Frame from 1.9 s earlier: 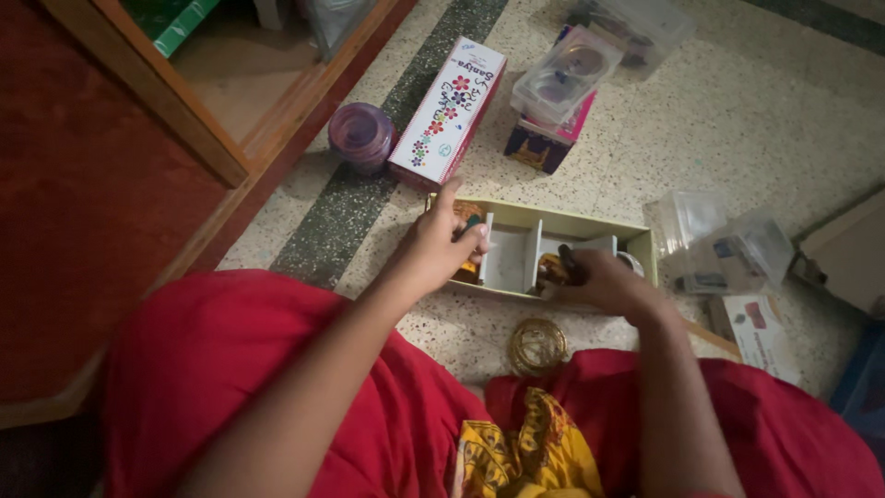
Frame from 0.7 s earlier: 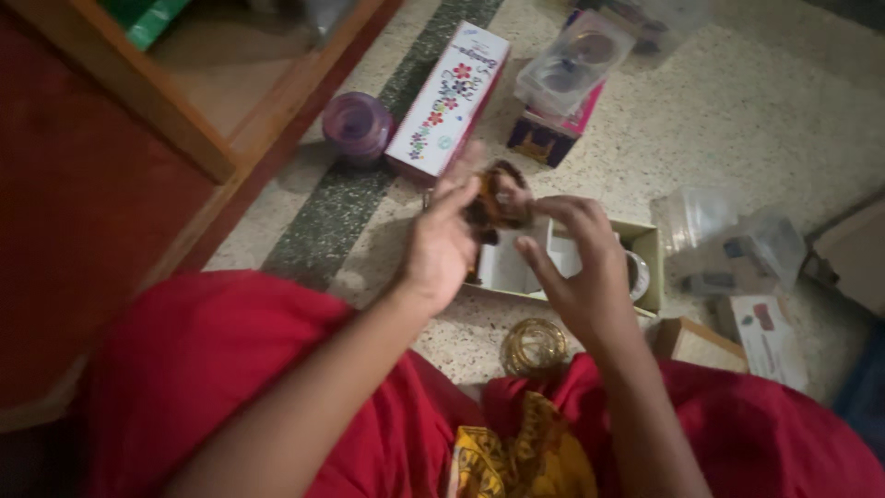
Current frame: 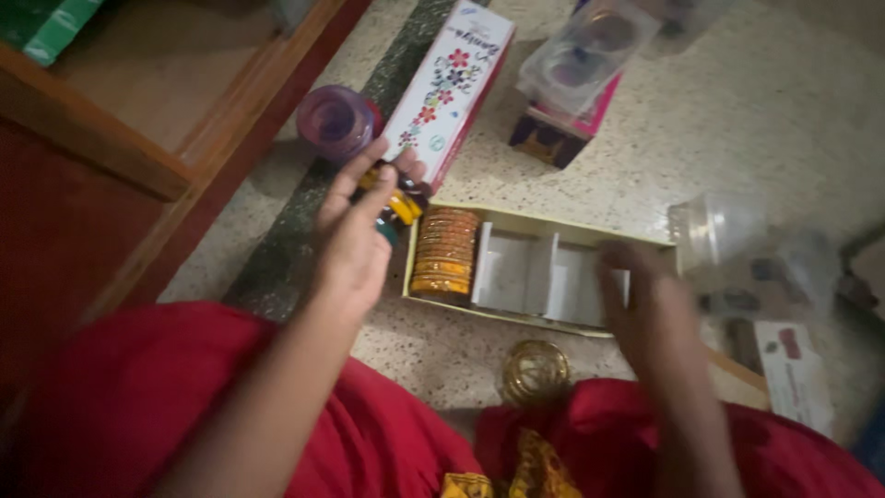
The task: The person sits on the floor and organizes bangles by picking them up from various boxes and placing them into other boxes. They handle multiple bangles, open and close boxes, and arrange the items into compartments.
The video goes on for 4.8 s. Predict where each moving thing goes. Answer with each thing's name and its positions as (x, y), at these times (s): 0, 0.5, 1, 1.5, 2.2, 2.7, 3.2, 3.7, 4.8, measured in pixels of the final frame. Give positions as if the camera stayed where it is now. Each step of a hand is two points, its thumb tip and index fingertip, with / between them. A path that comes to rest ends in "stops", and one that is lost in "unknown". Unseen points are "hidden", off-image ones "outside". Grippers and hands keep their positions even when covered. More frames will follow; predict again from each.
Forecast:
pair of yellow bangles: (397, 202) (413, 203) (422, 204) (470, 244) (481, 256) (490, 257) (457, 255) (417, 295) (426, 300)
dark maroon bangles: (408, 187) (424, 193) (439, 197) (491, 240) (503, 258) (515, 264) (521, 248) (552, 227) (520, 283)
teal green bangles: (386, 231) (400, 231) (395, 227) (437, 253) (449, 261) (399, 201) (376, 183) (481, 281) (490, 291)
stack of orange glitter bangles: (445, 253) (435, 255) (412, 323) stops
left hand: (387, 169)/(386, 143) (402, 175)/(404, 148) (339, 146)/(422, 140) (398, 176)/(487, 171) (435, 194)/(497, 188) (498, 262)/(482, 159) (464, 244)/(455, 134) (451, 235)/(506, 169) (455, 203)/(565, 251)
right hand: (600, 267)/(596, 249) (497, 319)/(442, 294) (548, 256)/(544, 227) (507, 270)/(532, 212) (493, 280)/(529, 204) (500, 294)/(534, 210) (521, 279)/(545, 216) (577, 250)/(579, 234) (504, 318)/(531, 233)

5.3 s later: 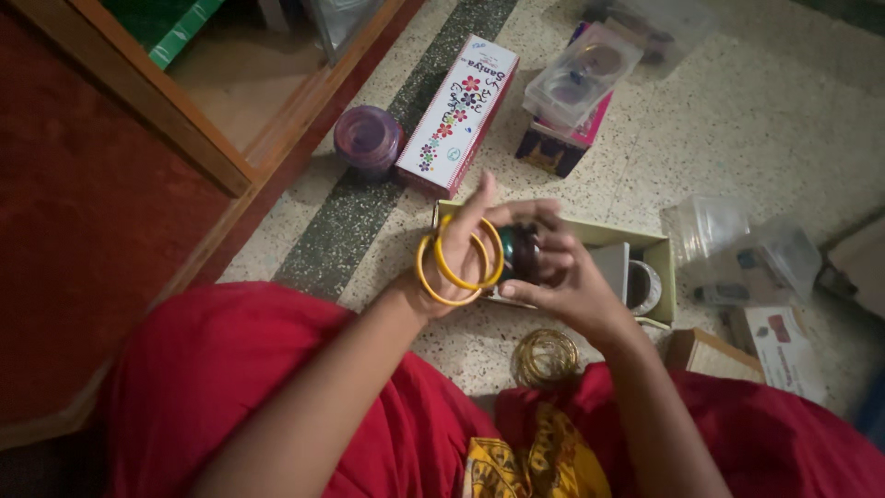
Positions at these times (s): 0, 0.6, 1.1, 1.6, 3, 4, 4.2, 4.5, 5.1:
pale green divided box: (588, 257) (563, 246) (584, 222) (668, 168) (685, 168) stops
pink cardboard bangle box: (563, 134) (563, 134) (563, 134) (563, 134) (575, 77) (531, 237) stops
pair of yellow bangles: (460, 259) (372, 214) (383, 211) (392, 218) (363, 202) (383, 209) (393, 212) (397, 216) (408, 214)
dark maroon bangles: (524, 252) (414, 181) (425, 180) (427, 190) (389, 152) (413, 170) (424, 174) (430, 179) (443, 183)
teal green bangles: (506, 249) (419, 206) (430, 207) (434, 214) (403, 174) (426, 194) (437, 198) (441, 203) (451, 206)
stack of orange glitter bangles: (470, 276) (470, 276) (539, 279) (628, 215) (676, 246) stops
left hand: (477, 173)/(558, 209) (345, 144)/(393, 136) (358, 143)/(405, 137) (361, 148)/(410, 141) (317, 138)/(353, 110) (352, 144)/(384, 128) (369, 149)/(398, 134) (372, 149)/(404, 140) (391, 151)/(422, 141)
right hand: (506, 293)/(534, 234) (563, 281)/(534, 285) (516, 309)/(518, 273) (591, 247)/(634, 204) (517, 141)/(534, 106) (491, 312)/(510, 257) (487, 311)/(514, 245) (487, 310)/(518, 238) (493, 298)/(525, 239)

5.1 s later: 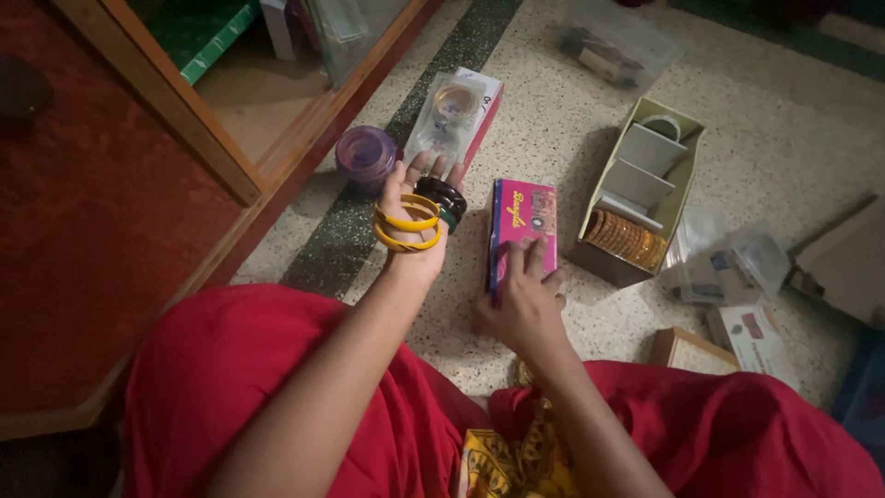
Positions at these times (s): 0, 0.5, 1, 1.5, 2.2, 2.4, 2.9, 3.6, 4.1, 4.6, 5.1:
pink cardboard bangle box: (523, 241) (527, 255) (529, 257) (529, 260) (527, 263) (528, 265) (528, 265) (530, 263) (531, 272) stops
pair of yellow bangles: (409, 223) (408, 223) (412, 226) (453, 248) (433, 235) (433, 235) (425, 233) stops
dark maroon bangles: (441, 195) (443, 196) (446, 197) (505, 223) (475, 205) (475, 205) (461, 208) (452, 195) (457, 198) (454, 202) (457, 206)
teal green bangles: (448, 216) (449, 218) (453, 219) (491, 230) (462, 214) (462, 213) (459, 215) (456, 216) (460, 220) (457, 222) (459, 227)
row of multicolored bangles: hidden (506, 270) (506, 270) (506, 270) (506, 270) (506, 270) (498, 284) (511, 285) (511, 299) (513, 305) (509, 315)
left hand: (395, 166)/(423, 159) (396, 165)/(425, 156) (400, 164)/(432, 154) (465, 177)/(511, 176) (437, 166)/(474, 161) (437, 170)/(475, 165) (419, 169)/(456, 163) (408, 165)/(442, 157) (413, 168)/(447, 162) stops
right hand: (486, 301)/(515, 247) (590, 272)/(596, 211) (612, 299)/(611, 271) (589, 255)/(578, 251) (528, 337)/(528, 334) (533, 333)/(526, 332) (504, 276)/(517, 270) (534, 196)/(523, 178) (498, 229)/(500, 213) (499, 250)/(492, 229) (513, 299)/(496, 277)

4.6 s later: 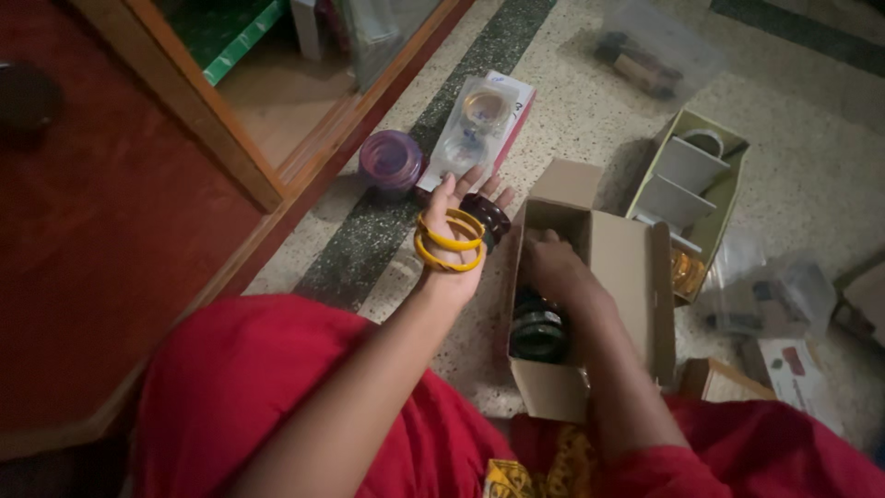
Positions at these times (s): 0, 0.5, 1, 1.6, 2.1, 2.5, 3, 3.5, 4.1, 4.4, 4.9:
row of multicolored bangles: (538, 325) (535, 337) (536, 345) (540, 335) stops
right hand: (525, 266)/(518, 243) (541, 321)/(523, 296) (520, 315)/(524, 290) (522, 330)/(518, 276) (521, 314)/(519, 296) (519, 312)/(519, 291) (515, 325)/(518, 303) (527, 352)/(532, 293) (525, 301)/(527, 300) (522, 315)/(527, 303) (524, 307)/(532, 304)

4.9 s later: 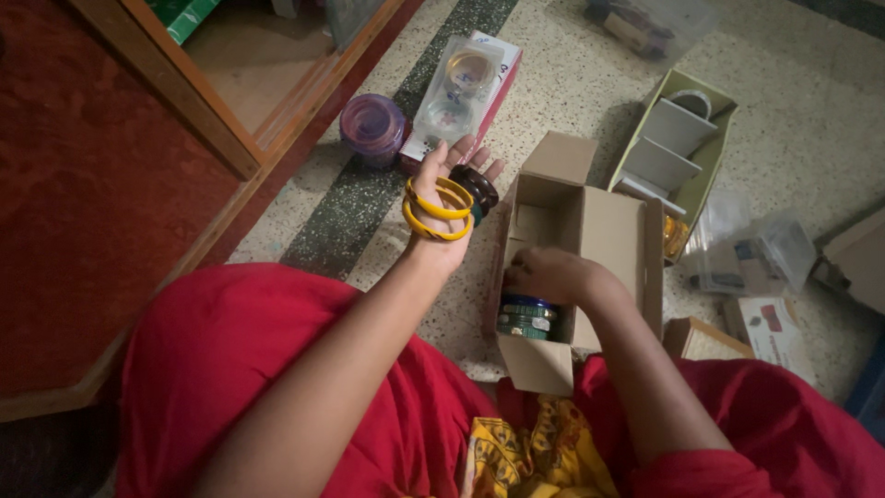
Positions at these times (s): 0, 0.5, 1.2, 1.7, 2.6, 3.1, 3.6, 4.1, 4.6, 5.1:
pair of yellow bangles: (438, 208) (440, 209) (464, 218) (469, 220) (458, 215) (459, 214) (459, 213) (468, 219) (467, 219) (496, 218)
dark maroon bangles: (476, 185) (478, 187) (510, 194) (518, 203) (521, 257) (518, 261) (516, 259) (525, 258) stops
teal green bangles: (476, 209) (478, 209) (494, 200) (502, 202) hidden hidden hidden (496, 196) (564, 176) (522, 245)
left hand: (437, 145)/(470, 142) (440, 145)/(473, 142) (479, 150)/(521, 148) (490, 154)/(532, 155) (471, 154)/(500, 160) (475, 155)/(502, 160) (475, 156)/(502, 161) (489, 148)/(529, 154) (495, 175)/(503, 171) (488, 192)/(504, 180)
right hand: (510, 275)/(519, 273) (516, 281)/(517, 274) (540, 199)/(541, 195) (527, 215)/(524, 209) (525, 261)/(523, 251) (509, 252)/(514, 256) (513, 245)/(517, 243) (545, 209)/(542, 195) (574, 196)/(579, 184) (550, 250)/(541, 244)

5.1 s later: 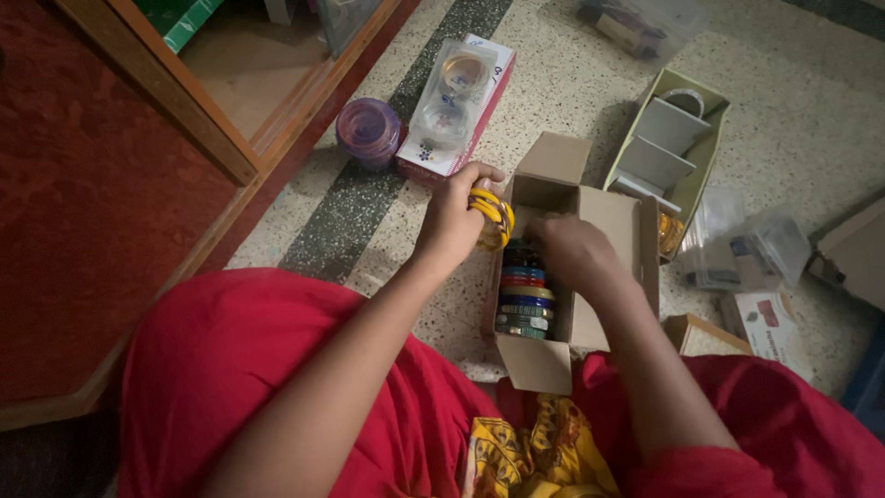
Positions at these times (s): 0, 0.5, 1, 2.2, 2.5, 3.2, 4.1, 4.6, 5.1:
pair of yellow bangles: (491, 219) (497, 222) (510, 204) (518, 223) hidden hidden hidden hidden hidden
left hand: (483, 193)/(499, 180) (482, 208)/(503, 183) (490, 213)/(503, 170) (499, 225)/(504, 192) (499, 225)/(503, 193) (501, 233)/(505, 196) (501, 235)/(511, 187) (500, 238)/(513, 196) (504, 247)/(521, 228)
right hand: (546, 249)/(537, 243) (543, 242)/(523, 232) (510, 228)/(514, 186) (520, 225)/(515, 217) (517, 224)/(510, 211) (515, 224)/(510, 218) (517, 239)/(510, 222) (510, 246)/(504, 211) (522, 244)/(528, 200)

